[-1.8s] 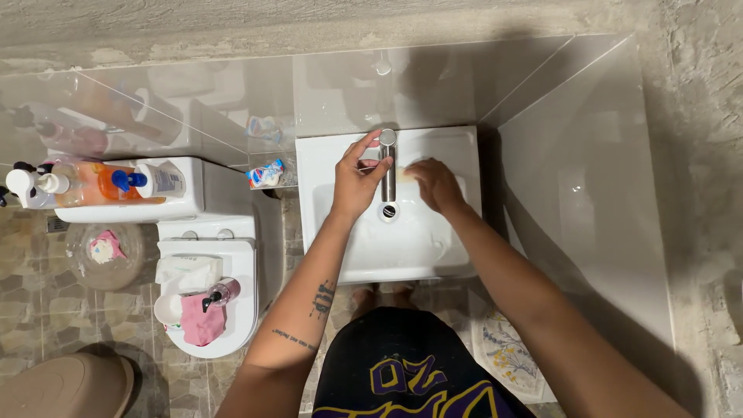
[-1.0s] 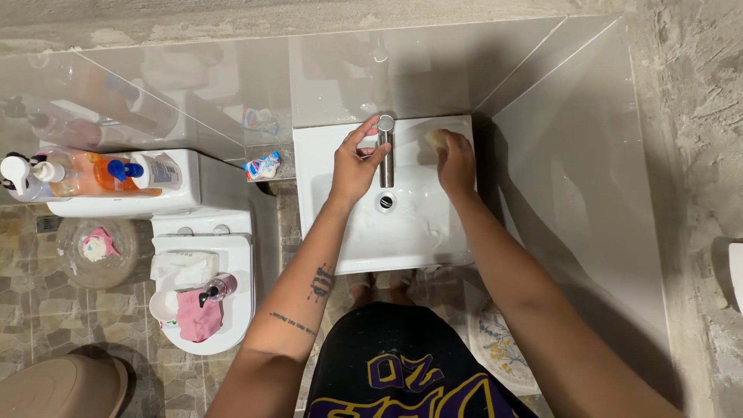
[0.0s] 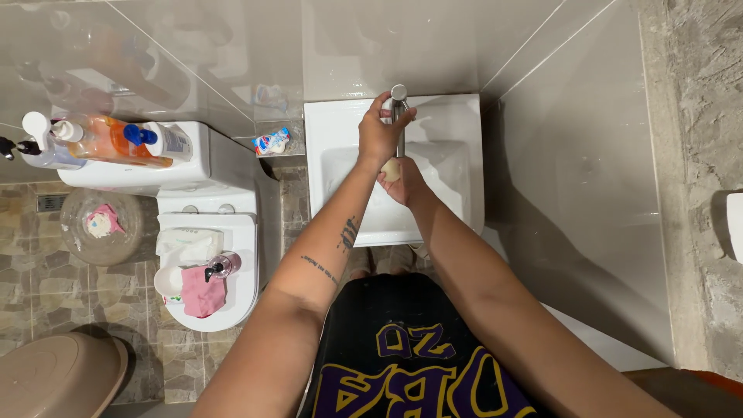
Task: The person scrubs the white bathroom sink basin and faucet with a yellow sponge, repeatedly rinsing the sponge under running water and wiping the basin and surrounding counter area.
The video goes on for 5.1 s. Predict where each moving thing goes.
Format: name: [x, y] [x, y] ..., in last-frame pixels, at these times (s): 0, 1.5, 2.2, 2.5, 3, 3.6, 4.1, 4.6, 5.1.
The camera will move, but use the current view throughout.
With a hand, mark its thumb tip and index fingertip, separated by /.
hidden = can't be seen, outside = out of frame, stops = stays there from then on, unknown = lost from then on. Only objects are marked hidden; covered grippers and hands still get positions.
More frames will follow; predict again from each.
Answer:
yellow sponge: [391, 171] hidden [388, 160] [380, 140] [314, 121] [306, 196] [322, 245] [378, 238] [471, 156]
left hand: [415, 112]/[390, 96] [397, 159]/[398, 162] [383, 159]/[385, 160] [339, 177]/[339, 169] [288, 173]/[297, 171] [289, 174]/[297, 172] [313, 185]/[311, 179] [316, 185]/[313, 178] [324, 193]/[325, 177]
right hand: [393, 161]/[385, 158] [406, 138]/[403, 122] [387, 172]/[394, 164] [375, 150]/[383, 132] [326, 131]/[315, 121] [308, 219]/[304, 211] [321, 246]/[320, 235] [379, 242]/[374, 241] [482, 163]/[473, 149]

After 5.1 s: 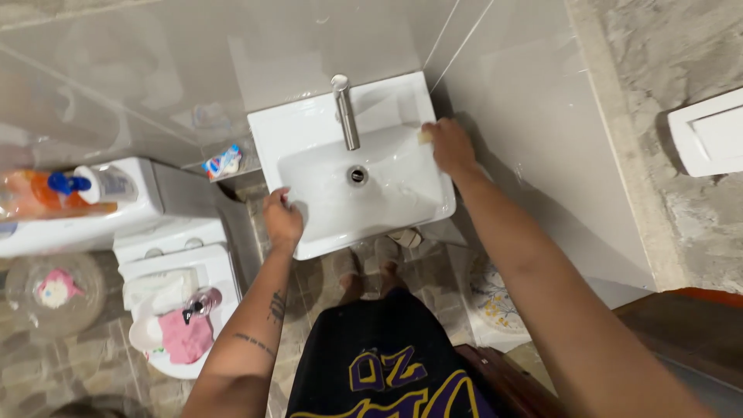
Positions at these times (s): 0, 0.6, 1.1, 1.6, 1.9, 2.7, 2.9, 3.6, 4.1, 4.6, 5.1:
yellow sponge: [425, 136] [440, 201] [350, 220] [440, 208] [399, 225] [408, 234] [413, 226] [319, 258] [407, 232] [347, 250] [305, 259]
left hand: [290, 207]/[288, 190] [296, 210]/[287, 196] [316, 238]/[311, 228] [319, 247]/[315, 239] [322, 252]/[319, 246] [328, 259]/[330, 257] [333, 254]/[334, 253] [306, 269]/[300, 264] [329, 260]/[327, 257] [324, 262]/[321, 260] [297, 267]/[291, 260]
right hand: [437, 140]/[425, 130] [442, 210]/[444, 204] [354, 228]/[360, 219] [438, 215]/[444, 214] [393, 232]/[401, 235] [407, 238]/[415, 234] [409, 230]/[420, 225] [319, 263]/[322, 256] [406, 228]/[407, 227] [345, 250]/[347, 245] [308, 265]/[310, 258]

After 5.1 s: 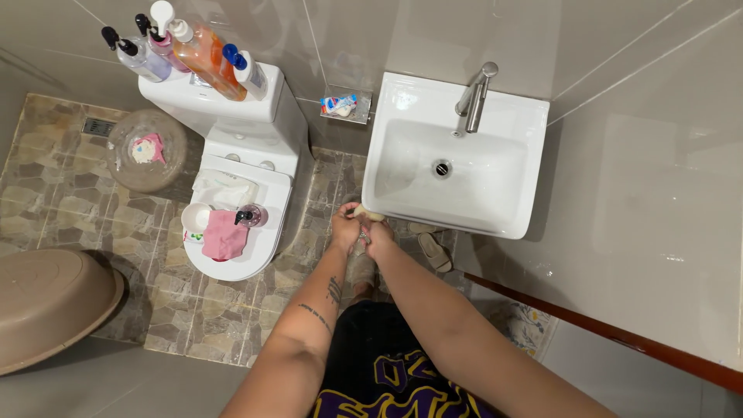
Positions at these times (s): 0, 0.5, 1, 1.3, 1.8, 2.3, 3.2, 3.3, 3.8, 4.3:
yellow sponge: [369, 214] [359, 190] [365, 127] [364, 158] [375, 94] [365, 74] [375, 118] [374, 127] [371, 162] [366, 192]
left hand: [363, 215]/[359, 207] [361, 191]/[358, 186] [362, 131]/[361, 130] [362, 154]/[360, 161] [377, 98]/[373, 101] [363, 83]/[357, 74] [373, 121]/[375, 116] [372, 131]/[374, 127] [371, 166]/[375, 161] [369, 200]/[371, 195]
right hand: [367, 221]/[370, 217] [395, 231]/[390, 223] [397, 226]/[395, 220] [406, 226]/[404, 221] [418, 228]/[415, 224] [433, 241]/[432, 237] [417, 239]/[415, 234] [411, 236]/[409, 230] stops

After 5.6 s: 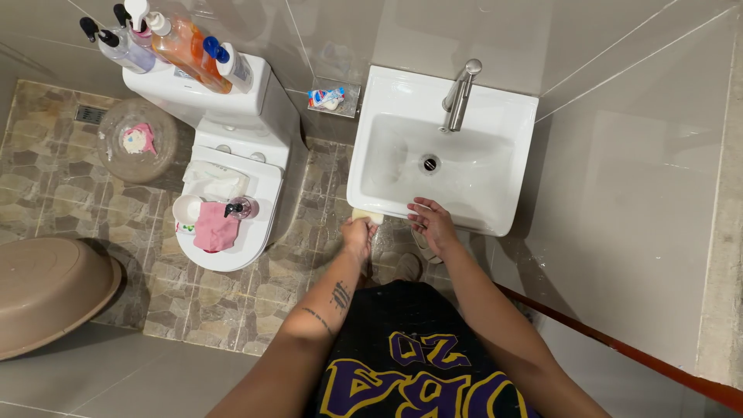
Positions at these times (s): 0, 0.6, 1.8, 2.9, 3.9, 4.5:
yellow sponge: [367, 216] [439, 169] hidden [460, 147] [561, 120] [531, 116]
chrome faucet lever handle: [470, 77] [470, 77] [470, 77] [473, 68] [501, 65] [501, 65]
left hand: [367, 217]/[366, 214] [440, 152]/[429, 142] [424, 136]/[429, 136] [481, 87]/[478, 56] [516, 151]/[538, 117] [498, 155]/[522, 120]
right hand: [418, 206]/[415, 200] [449, 166]/[446, 164] [438, 136]/[436, 146] [457, 160]/[464, 140] [559, 130]/[577, 114] [530, 120]/[530, 114]

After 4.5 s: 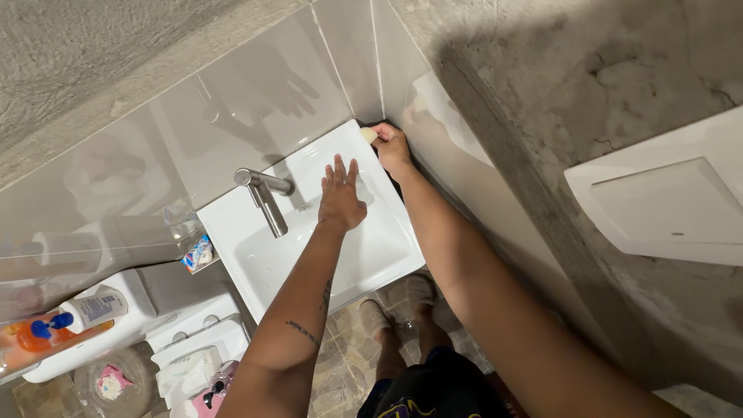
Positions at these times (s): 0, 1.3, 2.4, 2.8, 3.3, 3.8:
yellow sponge: [369, 135] [393, 197] [402, 274] [397, 268] [430, 244] [390, 187]
left hand: [358, 206]/[352, 161] [386, 226]/[373, 182] [384, 229]/[370, 181] [385, 229]/[370, 182] [380, 230]/[373, 182] [379, 231]/[370, 187]
right hand: [372, 138]/[367, 134] [398, 199]/[393, 196] [406, 275]/[411, 262] [395, 270]/[401, 260] [427, 251]/[434, 240] [394, 195]/[397, 188]

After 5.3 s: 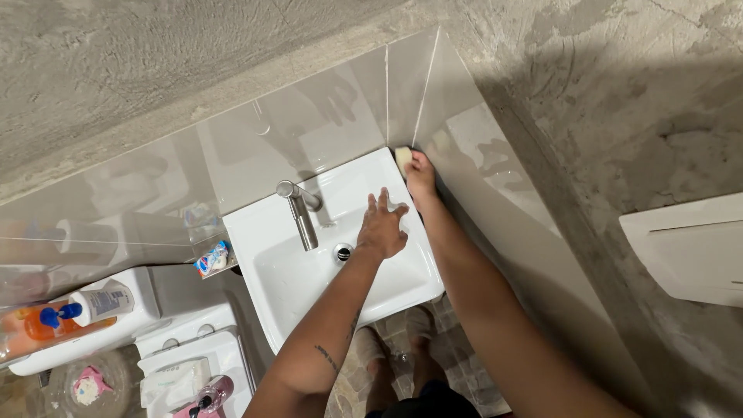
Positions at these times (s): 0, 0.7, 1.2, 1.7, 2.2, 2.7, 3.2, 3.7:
yellow sponge: [403, 158] [432, 215] [414, 230] [415, 243] [403, 268] [349, 259] [258, 225] [268, 217]
left hand: [401, 238]/[406, 207] [391, 234]/[397, 210] [376, 249]/[380, 221] [368, 279]/[368, 255] [339, 321]/[337, 304] [292, 326]/[287, 309] [269, 334]/[263, 320] [266, 330]/[260, 316]
right hand: [407, 165]/[407, 153] [432, 219]/[428, 208] [419, 228]/[414, 228] [427, 247]/[420, 242] [410, 271]/[409, 258] [350, 264]/[353, 252] [264, 231]/[252, 216] [270, 223]/[267, 212]

